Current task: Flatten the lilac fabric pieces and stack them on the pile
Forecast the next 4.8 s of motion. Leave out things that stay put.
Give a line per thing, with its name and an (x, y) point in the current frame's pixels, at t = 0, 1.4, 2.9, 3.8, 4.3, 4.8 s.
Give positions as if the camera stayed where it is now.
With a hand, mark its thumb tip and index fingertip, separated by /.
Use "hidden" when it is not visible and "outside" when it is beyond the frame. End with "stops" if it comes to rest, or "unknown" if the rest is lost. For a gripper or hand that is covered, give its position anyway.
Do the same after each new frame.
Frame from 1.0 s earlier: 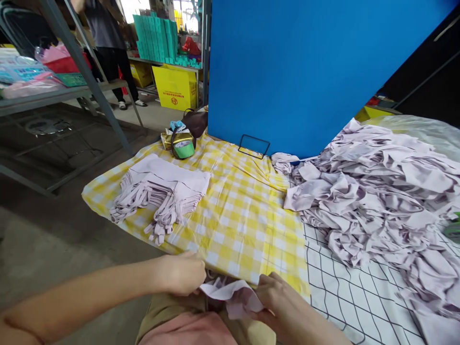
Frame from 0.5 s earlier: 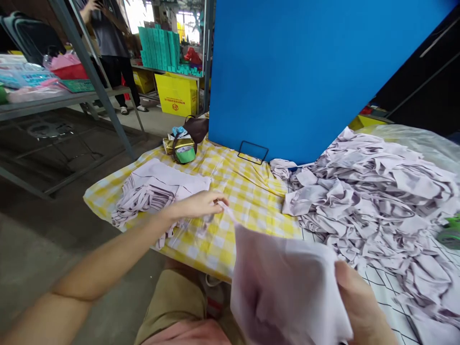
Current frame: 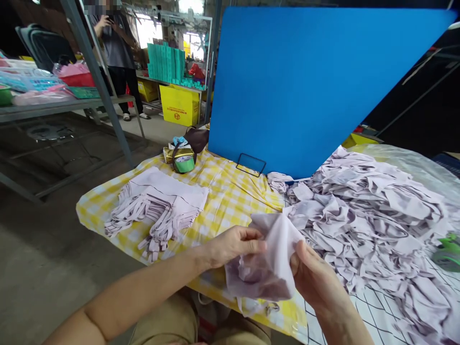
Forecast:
lilac fabric piece with straps: (266, 257) (263, 262) (317, 294) (258, 275) (333, 290) (318, 272)
left hand: (267, 240)/(263, 248) (220, 230)/(234, 226) (259, 265)/(244, 261) (282, 235)/(275, 242) (244, 244)/(234, 237) (240, 245)/(221, 226)

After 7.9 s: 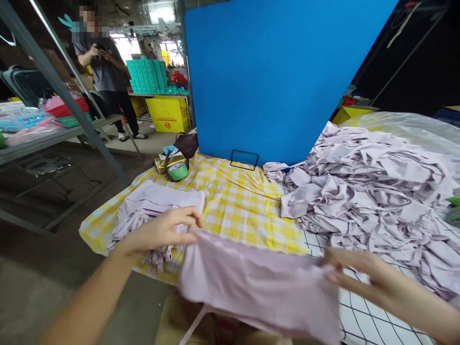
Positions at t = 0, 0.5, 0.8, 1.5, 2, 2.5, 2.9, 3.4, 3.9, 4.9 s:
lilac fabric piece with straps: (260, 286) (251, 241) (248, 229) (251, 228) (250, 228) (250, 228) (252, 229) (255, 229) (256, 230) (252, 227)
left hand: (199, 237)/(192, 242) (217, 213)/(217, 212) (216, 203)/(221, 195) (239, 246)/(243, 230) (238, 245)/(244, 229) (273, 274)/(283, 258) (273, 283)/(293, 274) outside (291, 341)/(305, 344) (280, 273)/(273, 279)
right hand: (332, 264)/(343, 270) (286, 226)/(288, 228) (283, 215)/(277, 212) (279, 228)/(277, 216) (297, 218)/(290, 216) (274, 320)/(268, 327) outside outside/(290, 331) (296, 332)/(288, 337) (284, 282)/(273, 275)

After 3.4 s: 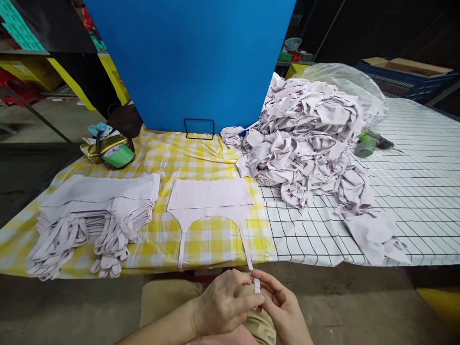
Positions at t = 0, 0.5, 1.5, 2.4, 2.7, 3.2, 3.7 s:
left hand: (244, 303)/(263, 299) (251, 283)/(262, 281) (240, 232)/(234, 239) (227, 200)/(229, 202) (227, 201)/(229, 202) (228, 202)/(227, 203) (227, 206)/(228, 204)
right hand: (256, 288)/(251, 274) (255, 275)/(251, 279) (243, 239)/(234, 236) (234, 199)/(232, 204) (235, 198)/(231, 204) (235, 199)/(228, 203) (228, 203)/(231, 205)

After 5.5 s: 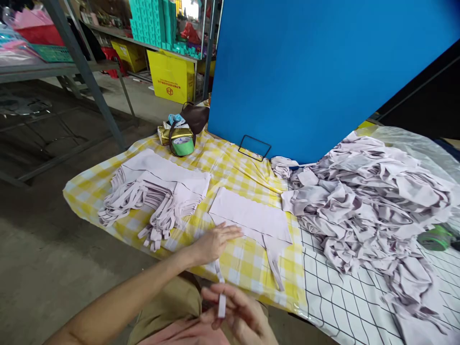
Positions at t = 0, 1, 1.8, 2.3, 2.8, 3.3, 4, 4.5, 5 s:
left hand: (224, 241)/(244, 237) (233, 238)/(233, 244) (228, 239)/(226, 244) (230, 222)/(232, 224) (234, 218)/(234, 219) stops
right hand: (230, 311)/(213, 289) (231, 240)/(232, 258) (231, 243)/(233, 235) (242, 227)/(237, 232) (242, 215)/(239, 221) (239, 212)/(235, 216) (240, 212)/(235, 216) (239, 215)/(235, 218) (241, 218)/(237, 223)

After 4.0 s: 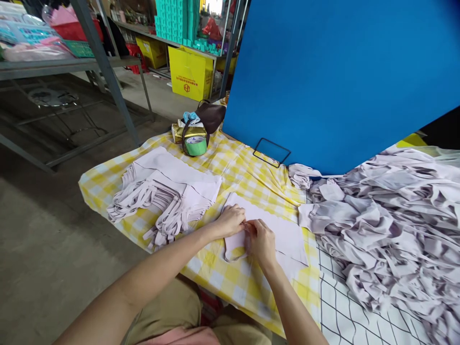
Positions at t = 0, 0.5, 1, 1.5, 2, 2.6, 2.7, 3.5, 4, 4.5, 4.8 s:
lilac fabric piece with straps: (264, 233) (266, 234) (266, 235) (265, 236) (264, 236) (261, 234) (261, 234) (256, 232) (260, 233) (262, 219) (181, 213)
left hand: (244, 225)/(243, 227) (244, 225)/(243, 227) (243, 225)/(243, 228) (238, 225)/(246, 225) (241, 230)/(248, 223) (252, 243)/(262, 232) (265, 257)/(276, 247) (232, 202)/(225, 195) (231, 201)/(234, 196) (206, 185)/(203, 165) (80, 121)/(69, 93)
right hand: (250, 223)/(244, 226) (250, 226)/(244, 229) (251, 230)/(246, 234) (226, 282)/(224, 272) (221, 296)/(220, 275) (294, 316)/(293, 307) (293, 315)/(290, 312) (300, 235)/(303, 238) (300, 234)/(297, 233) (332, 246)/(336, 259) (266, 211)/(263, 228)

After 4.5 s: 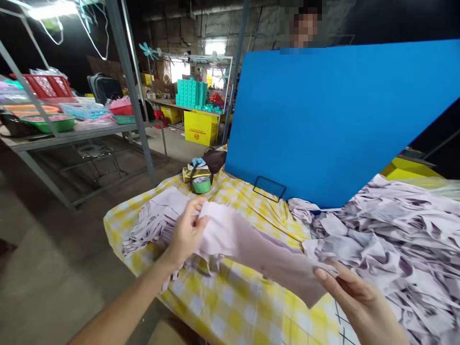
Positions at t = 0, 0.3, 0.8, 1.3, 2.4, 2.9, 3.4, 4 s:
lilac fabric piece with straps: (255, 249) (186, 238) (188, 215) (192, 215) (182, 212) stops
lilac fabric piece with straps: hidden hidden hidden hidden (284, 287) (254, 290) (251, 292) (282, 284)
left hand: (207, 217)/(205, 201) (133, 176)/(129, 161) (166, 187)/(170, 182) (170, 189)/(171, 184) (276, 275)/(277, 286) (244, 260)/(243, 269) (237, 257)/(238, 266) (247, 298)/(250, 303)
right hand: (314, 272)/(323, 288) (243, 232)/(245, 249) (217, 212)/(217, 218) (221, 215)/(220, 214) (261, 300)/(254, 297) (267, 315)/(259, 299) (291, 293)/(287, 293) (349, 292)/(349, 300)

